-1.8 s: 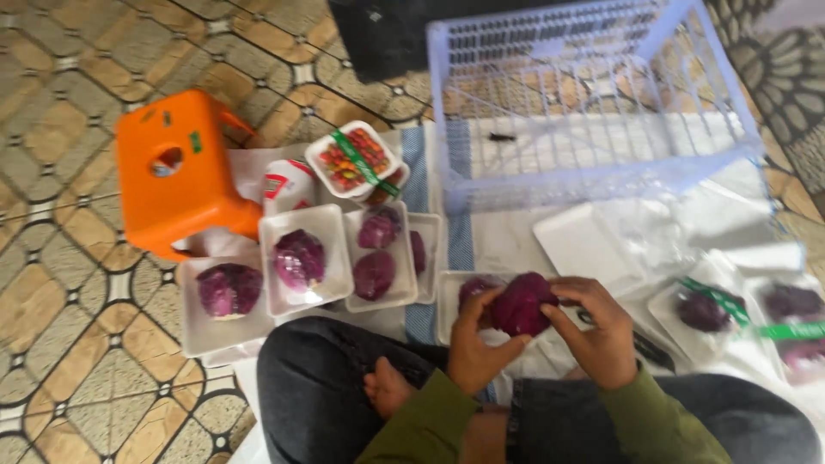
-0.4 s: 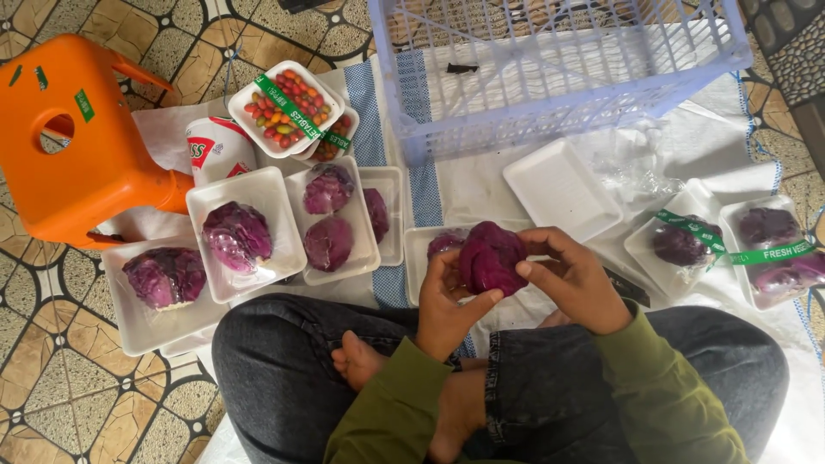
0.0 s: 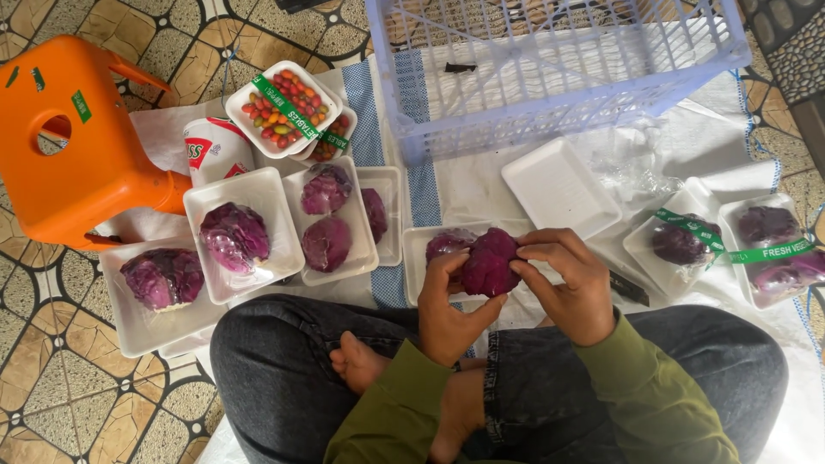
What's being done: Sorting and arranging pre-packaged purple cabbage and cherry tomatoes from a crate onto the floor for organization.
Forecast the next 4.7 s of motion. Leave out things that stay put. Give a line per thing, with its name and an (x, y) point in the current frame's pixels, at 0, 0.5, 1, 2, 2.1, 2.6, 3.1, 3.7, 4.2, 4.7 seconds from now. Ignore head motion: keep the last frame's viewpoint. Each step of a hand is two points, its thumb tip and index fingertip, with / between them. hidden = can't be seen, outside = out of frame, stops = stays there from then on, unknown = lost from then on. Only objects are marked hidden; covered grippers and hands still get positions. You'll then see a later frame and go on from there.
unwrapped purple cabbage: (491, 263) (492, 263) (492, 265) (492, 260) (492, 261) (501, 267) (498, 261) (507, 261) (498, 275) (501, 284)
left hand: (506, 292)/(468, 252) (501, 287)/(470, 255) (501, 289)/(471, 256) (489, 292)/(475, 260) (492, 293)/(476, 262) (503, 304)/(479, 270) (506, 300)/(475, 263) (478, 282)/(470, 252) (484, 278)/(482, 269) (483, 290)/(485, 273)
right hand: (511, 263)/(517, 253) (517, 261)/(521, 253) (521, 259)/(516, 259) (522, 265)/(525, 257) (523, 266)/(524, 254) (526, 284)/(519, 238) (498, 292)/(509, 224) (503, 295)/(509, 227) (497, 304)/(491, 241) (502, 311)/(492, 249)

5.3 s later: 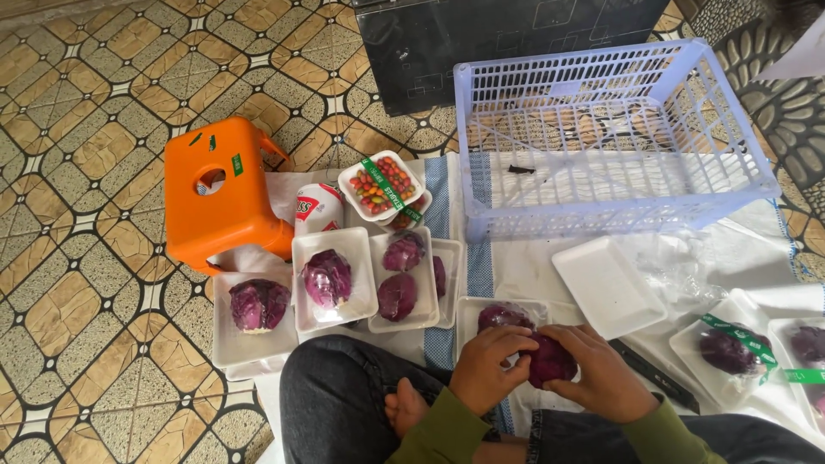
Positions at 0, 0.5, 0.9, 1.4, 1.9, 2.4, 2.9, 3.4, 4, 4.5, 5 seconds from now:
unwrapped purple cabbage: (549, 360) (550, 358) (544, 344) (540, 340) (539, 344) (543, 350) stops
left hand: (526, 362)/(533, 346) (524, 362)/(536, 341) (520, 348)/(522, 326) (533, 348)/(520, 323) (531, 354)/(526, 327) (530, 356)/(522, 333) (531, 352)/(522, 338) (530, 350)/(526, 337) (531, 345)/(528, 336) stops
right hand: (550, 389)/(542, 328) (551, 387)/(545, 326) (549, 369)/(551, 312) (530, 363)/(539, 309) (537, 375)/(534, 319) (536, 376)/(532, 323) stops

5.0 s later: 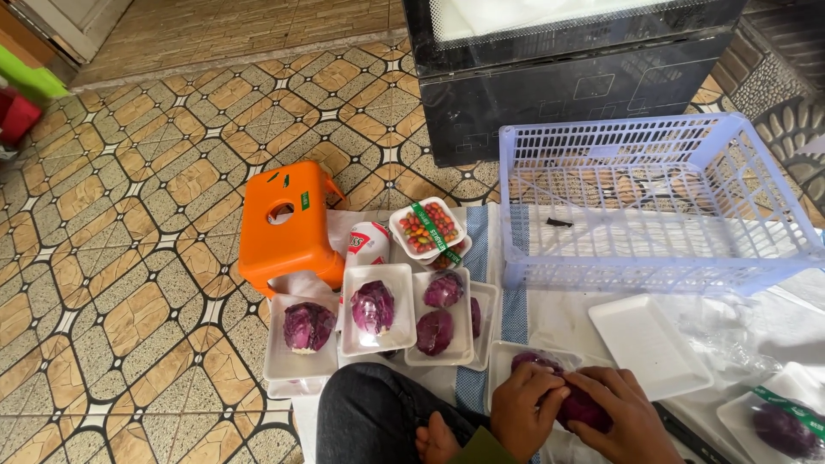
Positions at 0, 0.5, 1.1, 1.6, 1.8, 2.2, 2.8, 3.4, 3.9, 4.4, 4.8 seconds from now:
left hand: (563, 391)/(561, 384) (559, 387)/(556, 382) (554, 400)/(550, 391) (551, 398)/(544, 390) (551, 399)/(545, 391) (551, 399)/(548, 389) (553, 402)/(550, 392) (550, 401)/(552, 391) (548, 398)/(553, 382) (559, 402)/(555, 386) (558, 401)/(555, 386)

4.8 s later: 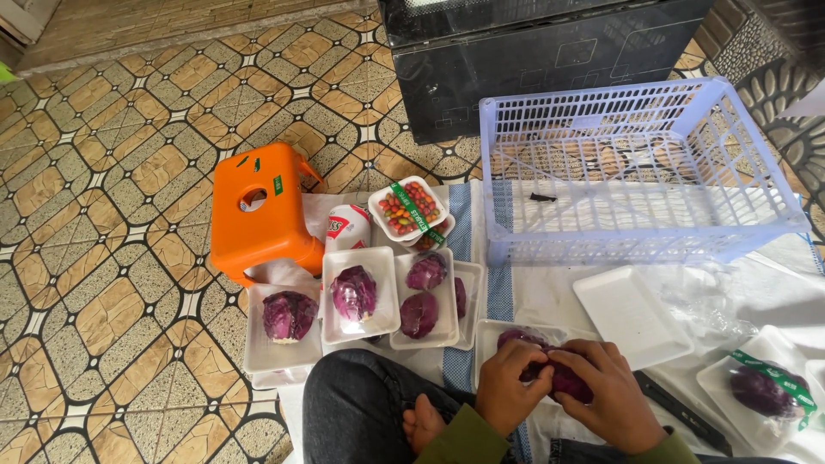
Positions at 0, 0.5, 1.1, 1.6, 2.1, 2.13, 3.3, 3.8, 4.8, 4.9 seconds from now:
unwrapped purple cabbage: (567, 375) (566, 374) (568, 374) (565, 369) (569, 360) (569, 360) (566, 359) stops
left hand: (547, 373)/(543, 359) (547, 372)/(542, 358) (548, 372)/(542, 358) (551, 375)/(536, 343) (558, 379)/(548, 337) (556, 379)/(549, 336) (570, 392)/(554, 335) stops
right hand: (559, 399)/(552, 356) (557, 396)/(551, 355) (557, 395)/(552, 353) (561, 393)/(554, 351) (563, 386)/(567, 341) (561, 386)/(567, 340) (563, 382)/(569, 339) (559, 380)/(565, 340) (576, 368)/(573, 350) (576, 368)/(575, 351)

